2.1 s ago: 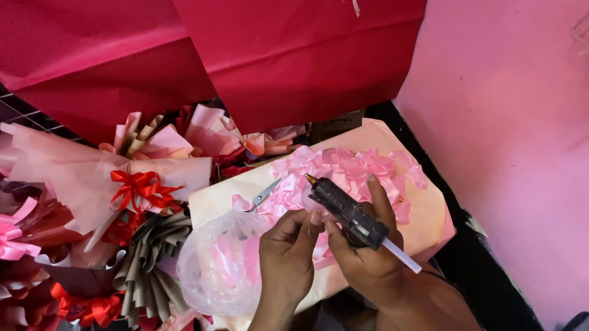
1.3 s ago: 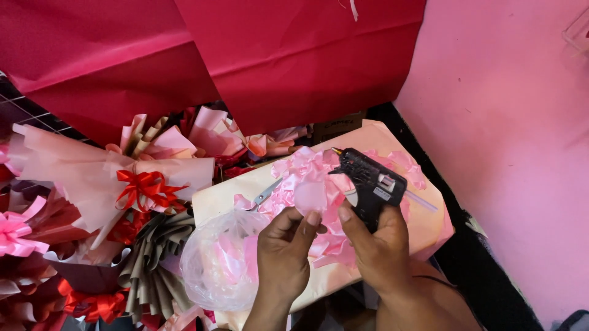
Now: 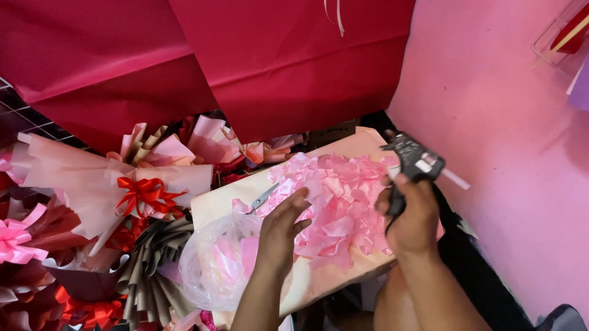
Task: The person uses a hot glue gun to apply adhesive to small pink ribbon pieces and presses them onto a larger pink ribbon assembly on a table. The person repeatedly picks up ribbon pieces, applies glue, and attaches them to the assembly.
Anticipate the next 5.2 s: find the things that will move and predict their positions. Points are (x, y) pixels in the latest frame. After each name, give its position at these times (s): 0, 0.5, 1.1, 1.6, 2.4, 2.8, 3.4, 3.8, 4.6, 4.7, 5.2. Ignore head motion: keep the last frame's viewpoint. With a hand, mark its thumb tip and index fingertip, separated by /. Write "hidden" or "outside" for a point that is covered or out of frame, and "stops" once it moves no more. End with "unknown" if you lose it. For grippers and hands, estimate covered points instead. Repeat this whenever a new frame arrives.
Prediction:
black hot glue gun: (414, 161) (332, 202) (353, 173) (354, 172) (348, 176) (328, 196) (330, 197) (319, 213) (335, 204) (338, 195) (350, 181)
small pink ribbon piece: hidden hidden hidden hidden (323, 222) (291, 201) (268, 196) (263, 195) (291, 200) stops
left hand: (303, 200)/(307, 188) (296, 203)/(291, 187) (238, 245)/(242, 252) (238, 236)/(222, 260) (322, 225)/(320, 208) (295, 210)/(287, 193) (269, 198)/(277, 204) (266, 195)/(281, 227) (300, 205)/(316, 225) (303, 206)/(320, 223) (306, 209)/(317, 216)
right hand: (400, 179)/(397, 171) (335, 219)/(330, 215) (348, 191)/(348, 197) (343, 192)/(348, 199) (331, 204)/(338, 200) (328, 220)/(323, 211) (330, 223)/(323, 204) (322, 236)/(322, 226) (320, 224)/(329, 189) (324, 222)/(327, 209) (327, 215)/(332, 206)

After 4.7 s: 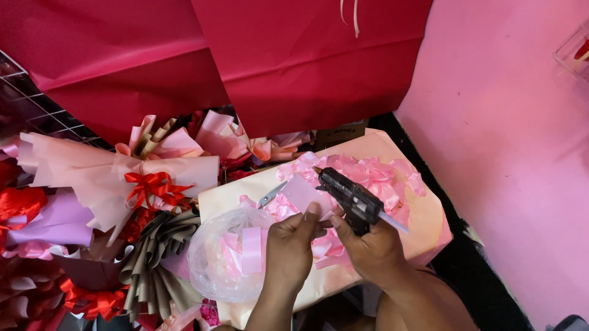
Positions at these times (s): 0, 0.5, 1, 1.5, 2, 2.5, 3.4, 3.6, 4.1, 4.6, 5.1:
black hot glue gun: (351, 196) (363, 182) (362, 180) (372, 175) (361, 194) (375, 178) (365, 178) (375, 172) (349, 193) (340, 207) (382, 171)
small pink ribbon piece: (306, 198) (304, 198) (310, 200) (340, 229) (331, 233) (325, 221) (337, 223) (313, 207) (299, 198) (291, 196) (327, 207)
left hand: (316, 205)/(332, 222) (319, 208)/(329, 215) (314, 213)/(327, 221) (338, 232)/(338, 244) (326, 225)/(339, 225) (330, 217)/(335, 230) (342, 224)/(351, 214) (303, 208)/(310, 201) (293, 199)/(308, 190) (279, 192)/(302, 201) (316, 206)/(320, 236)
right hand: (335, 221)/(338, 209) (340, 215)/(344, 206) (343, 212)/(347, 204) (351, 214)/(352, 201) (350, 218)/(344, 211) (359, 208)/(356, 197) (350, 209)/(354, 199) (372, 192)/(373, 209) (352, 217)/(344, 216) (349, 230)/(337, 222) (368, 196)/(364, 190)

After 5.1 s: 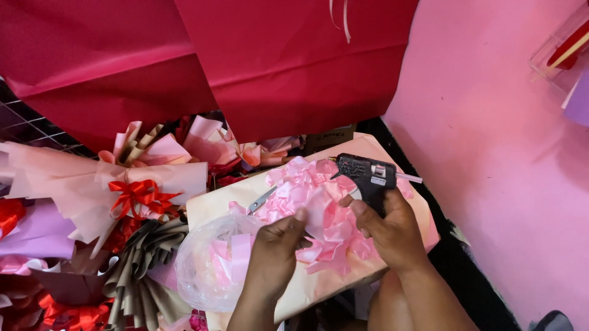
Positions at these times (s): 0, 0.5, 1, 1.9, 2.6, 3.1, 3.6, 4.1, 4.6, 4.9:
black hot glue gun: (368, 175) (362, 179) (348, 198) (349, 188) (367, 179) (336, 216) (320, 219) (338, 199) (368, 183) (386, 183)
small pink ribbon piece: (316, 211) (336, 240) (328, 233) (324, 230) (302, 202) (308, 216) (311, 211) (314, 207) (312, 203) (310, 201)
left hand: (304, 211)/(309, 241) (330, 226)/(338, 228) (333, 226)/(335, 220) (330, 226)/(335, 231) (298, 211)/(309, 231) (306, 213)/(320, 222) (295, 220)/(308, 226) (315, 216)/(319, 217) (317, 221)/(318, 220) (312, 219)/(314, 222)
right hand: (356, 200)/(351, 194) (340, 214)/(347, 208) (343, 225)/(333, 218) (337, 222)/(338, 215) (342, 212)/(345, 202) (325, 227)/(343, 194) (313, 234)/(328, 199) (319, 221)/(327, 204) (346, 208)/(350, 213) (349, 206)/(355, 218)

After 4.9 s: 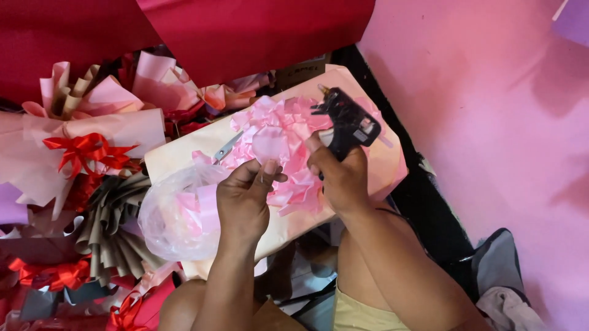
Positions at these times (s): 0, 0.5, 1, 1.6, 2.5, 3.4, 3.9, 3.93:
black hot glue gun: (350, 120) (330, 130) (343, 105) (334, 109) (320, 121) (328, 122) (399, 100) (400, 100)
small pink ribbon piece: (270, 145) (282, 153) (284, 153) (285, 153) (281, 143) (279, 140) hidden hidden
left hand: (273, 164)/(277, 167) (286, 170)/(288, 170) (215, 160)/(219, 146) (281, 156)/(269, 153) (285, 157)/(286, 155) (272, 160)/(272, 135) (288, 151)/(281, 130) (286, 151)/(277, 130)
right hand: (311, 149)/(317, 161) (297, 153)/(300, 150) (325, 128)/(332, 131) (320, 129)/(316, 130) (294, 158)/(294, 151) (321, 142)/(300, 141) (384, 111)/(365, 104) (382, 111)/(365, 105)

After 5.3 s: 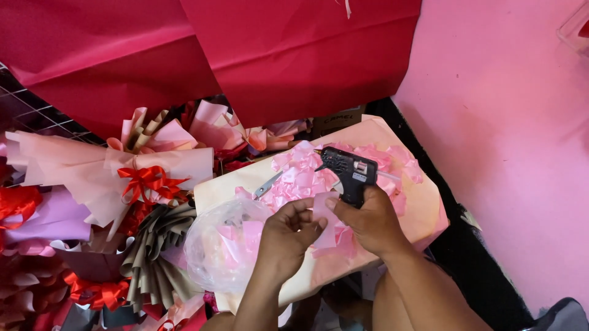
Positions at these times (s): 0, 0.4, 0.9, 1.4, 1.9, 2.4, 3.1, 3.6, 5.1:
black hot glue gun: (350, 170) (340, 185) (332, 189) (323, 205) (339, 198) (342, 181) (345, 176) (357, 168) (359, 168)
small pink ribbon piece: (325, 219) (299, 211) (304, 208) (273, 188) (280, 193) (300, 196) (301, 196) (323, 228) (312, 209)
left hand: (324, 221)/(316, 204) (293, 207)/(285, 189) (304, 208)/(296, 185) (274, 194)/(287, 203) (280, 197)/(287, 223) (301, 202)/(318, 214) (307, 212)/(316, 215) (325, 220)/(320, 233) (303, 205)/(310, 201)
right hand: (329, 200)/(336, 201) (339, 204)/(333, 172) (338, 210)/(331, 195) (326, 222)/(312, 209) (327, 225)/(340, 166) (325, 206)/(329, 201) (329, 206)/(331, 202) (337, 205)/(337, 192) (354, 187)/(340, 180)

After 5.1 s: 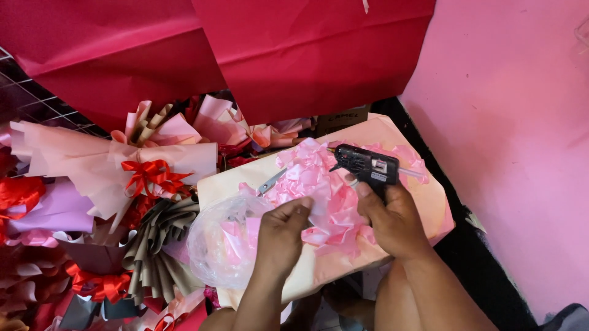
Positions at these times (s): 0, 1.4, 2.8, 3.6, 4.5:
black hot glue gun: (367, 166) (370, 166) (349, 180) (355, 180) (343, 222)
small pink ribbon piece: (318, 206) (325, 219) (324, 223) (304, 191) hidden
left hand: (308, 202)/(315, 198) (316, 210)/(324, 210) (333, 217)/(335, 223) (307, 199)/(320, 200) (304, 201)/(330, 194)
right hand: (361, 185)/(347, 178) (349, 196)/(348, 179) (340, 211)/(348, 208) (332, 216)/(339, 203) (331, 221)/(353, 187)

